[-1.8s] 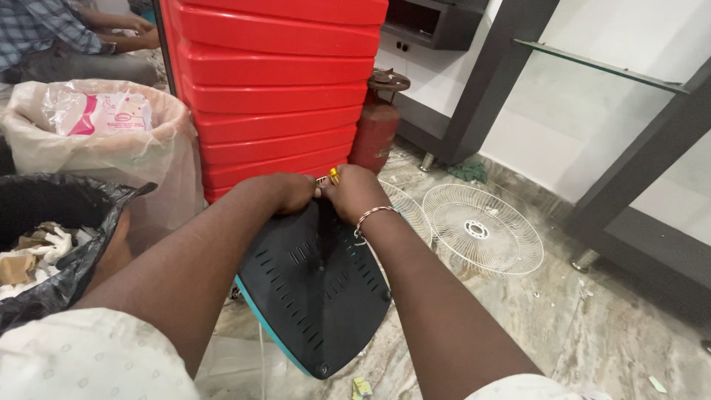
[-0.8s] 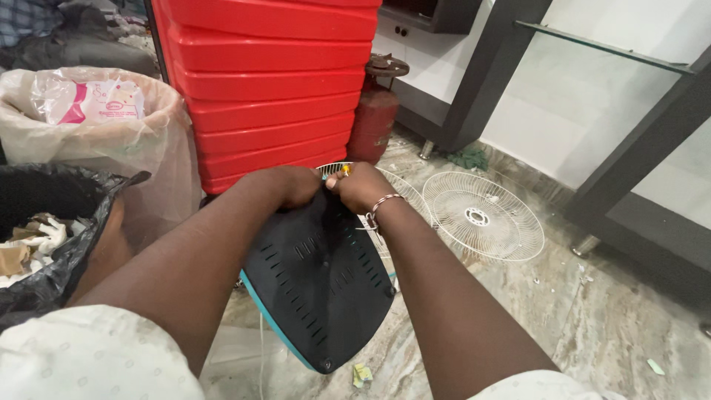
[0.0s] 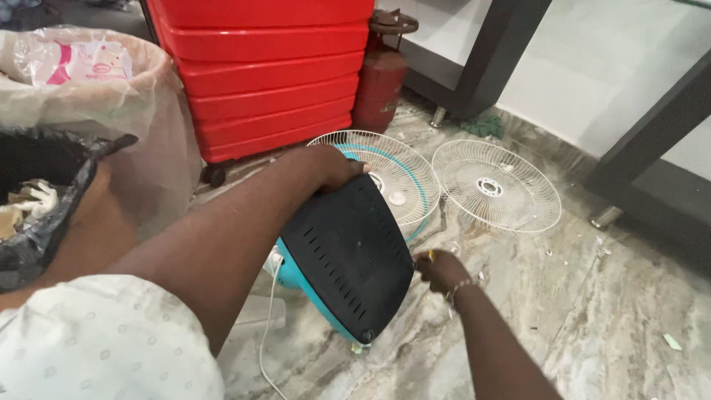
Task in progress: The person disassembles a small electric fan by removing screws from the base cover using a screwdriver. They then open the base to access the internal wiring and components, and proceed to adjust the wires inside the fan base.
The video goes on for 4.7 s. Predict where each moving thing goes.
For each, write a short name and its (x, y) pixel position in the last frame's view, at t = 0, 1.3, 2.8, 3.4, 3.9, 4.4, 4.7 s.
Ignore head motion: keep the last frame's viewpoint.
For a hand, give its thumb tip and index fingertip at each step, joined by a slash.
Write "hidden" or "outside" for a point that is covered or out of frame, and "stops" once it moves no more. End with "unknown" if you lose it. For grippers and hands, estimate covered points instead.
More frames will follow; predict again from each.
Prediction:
teal fan body with black base: (347, 253) (332, 231) (220, 128) (234, 129) (236, 127) (238, 131) (240, 137)
yellow screwdriver: (431, 257) (414, 291) (356, 186) (301, 123) (301, 123) (288, 120) (276, 130)
small black rubber foot: (368, 334) (376, 300) (258, 156) (266, 164) (271, 171) (275, 172) (281, 185)
left hand: (368, 169)/(355, 165) (336, 151)/(330, 140) (241, 155)/(221, 134) (245, 162)/(218, 131) (252, 167)/(225, 134) (253, 172)/(223, 137) (262, 183)/(233, 143)
right hand: (415, 264)/(413, 264) (415, 246)/(387, 266) (352, 148)/(353, 151) (300, 81)/(321, 62) (296, 85)/(314, 68) (270, 92)/(294, 66) (251, 95)/(269, 68)

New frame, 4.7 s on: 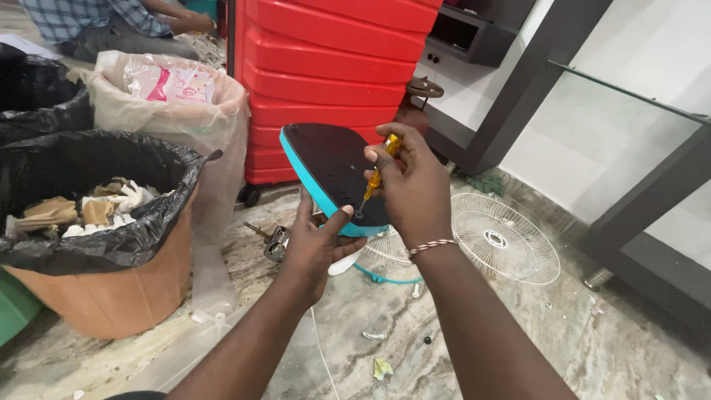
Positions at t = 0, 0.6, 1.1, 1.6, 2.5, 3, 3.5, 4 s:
teal fan body with black base: (333, 176) (332, 179) (333, 181) (342, 185) (347, 185) (343, 183) stops
yellow screwdriver: (378, 173) (386, 187) (373, 178) (391, 190) (393, 194) (389, 189) (383, 183) (381, 186)
small black rubber foot: (359, 214) (353, 218) (359, 223) (366, 230) (363, 228) stops
left hand: (350, 211)/(321, 179) (344, 213)/(320, 182) (348, 219)/(320, 186) (357, 224)/(328, 190) (354, 222)/(323, 191) (349, 218)/(325, 185) (351, 219)/(321, 184) (351, 221)/(330, 190)
right hand: (368, 148)/(378, 131) (395, 168)/(399, 147) (360, 174)/(380, 122) (377, 170)/(404, 150) (394, 179)/(414, 154) (390, 174)/(406, 156) (381, 169)/(394, 147) (377, 165)/(393, 136)

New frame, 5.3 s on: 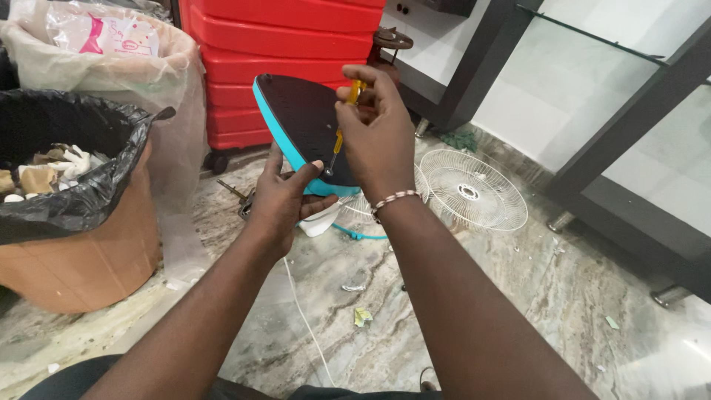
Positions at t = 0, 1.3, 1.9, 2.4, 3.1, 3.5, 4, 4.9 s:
teal fan body with black base: (306, 131) (312, 130) (313, 132) (319, 133) (327, 137) (327, 139) (328, 138) (345, 147)
yellow screwdriver: (343, 127) (367, 133) (367, 136) (357, 132) (371, 144) (375, 150) (403, 152) (374, 192)
small black rubber foot: (329, 172) (330, 175) (331, 177) (338, 182) (342, 185) (339, 185) (342, 184) (368, 209)
left hand: (319, 167)/(290, 137) (321, 167)/(288, 136) (322, 170)/(293, 140) (329, 174)/(309, 146) (332, 176)/(306, 145) (330, 176)/(309, 146) (331, 173)/(304, 146) (350, 187)/(325, 155)
right hand: (339, 105)/(345, 76) (368, 113)/(402, 67) (362, 117)/(398, 97) (363, 114)/(362, 82) (372, 121)/(390, 99) (385, 123)/(392, 100) (375, 140)/(378, 142) (351, 213)/(362, 201)

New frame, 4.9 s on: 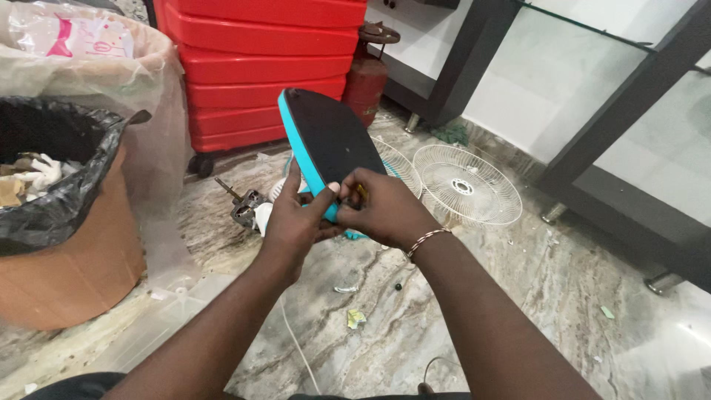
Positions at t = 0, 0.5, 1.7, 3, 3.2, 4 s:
teal fan body with black base: (330, 147) (355, 166) (374, 223) (360, 247) (358, 241) (350, 180)
yellow screwdriver: (361, 192) (394, 212) hidden hidden hidden (435, 208)
small black rubber foot: (356, 210) (370, 223) hidden hidden hidden (404, 269)
left hand: (336, 188)/(310, 155) (364, 208)/(325, 166) (383, 276)/(352, 243) (350, 235)/(326, 205) (349, 231)/(328, 201) (338, 220)/(293, 173)
right hand: (338, 214)/(349, 201) (377, 232)/(377, 221) (397, 285)/(396, 283) (392, 225)/(386, 245) (399, 232)/(396, 244) (440, 195)/(452, 183)

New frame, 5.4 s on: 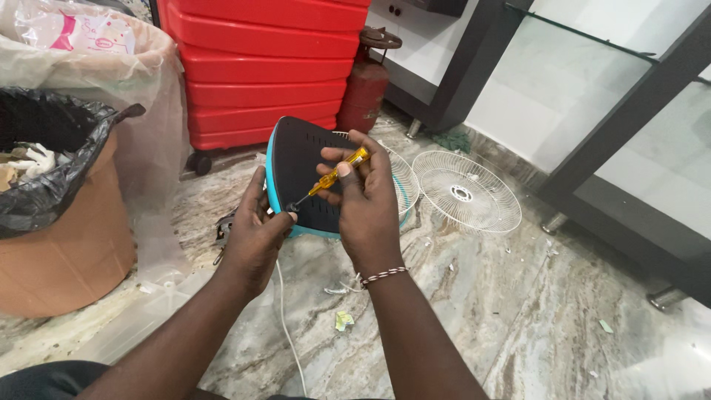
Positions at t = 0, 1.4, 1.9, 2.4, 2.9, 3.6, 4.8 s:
teal fan body with black base: (311, 176) (303, 173) (279, 150) (268, 142) (294, 156) (341, 164) (377, 180)
yellow screwdriver: (331, 177) (321, 174) (289, 128) (275, 103) (298, 135) (375, 142) (396, 155)
left hand: (291, 219)/(264, 169) (290, 214)/(264, 163) (260, 151)/(265, 142) (246, 138)/(246, 131) (265, 135)/(274, 151) (323, 145)/(323, 163) (346, 160)/(364, 176)
right hand: (344, 164)/(349, 136) (314, 153)/(338, 151) (275, 110)/(305, 102) (260, 94)/(278, 78) (292, 124)/(305, 107) (369, 135)/(383, 113) (380, 164)/(407, 106)

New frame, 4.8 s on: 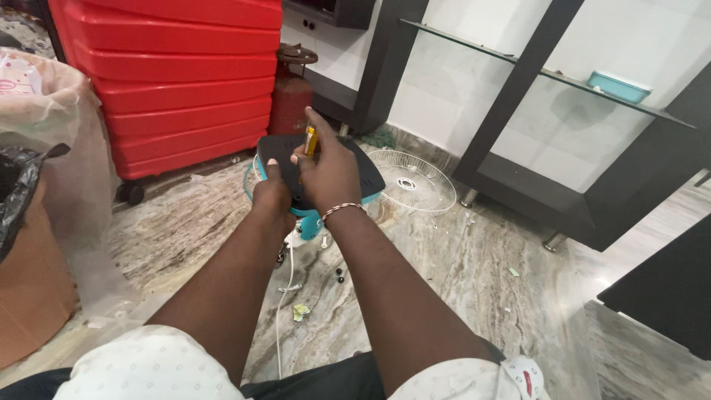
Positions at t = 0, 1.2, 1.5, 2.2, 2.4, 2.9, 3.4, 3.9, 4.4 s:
yellow screwdriver: (308, 149) (292, 150) (289, 150) (296, 153) stops
left hand: (269, 160)/(291, 173) (260, 156)/(277, 171) (264, 159)/(280, 171) (261, 156)/(279, 170) (260, 157)/(279, 169) (261, 155)/(275, 173) stops
right hand: (296, 157)/(310, 106) (273, 155)/(285, 115) (283, 155)/(288, 111) (287, 138)/(296, 116) (292, 135)/(303, 115) (289, 140)/(294, 112) (287, 133)/(295, 109) (293, 139)/(301, 106) (295, 137)/(299, 110)

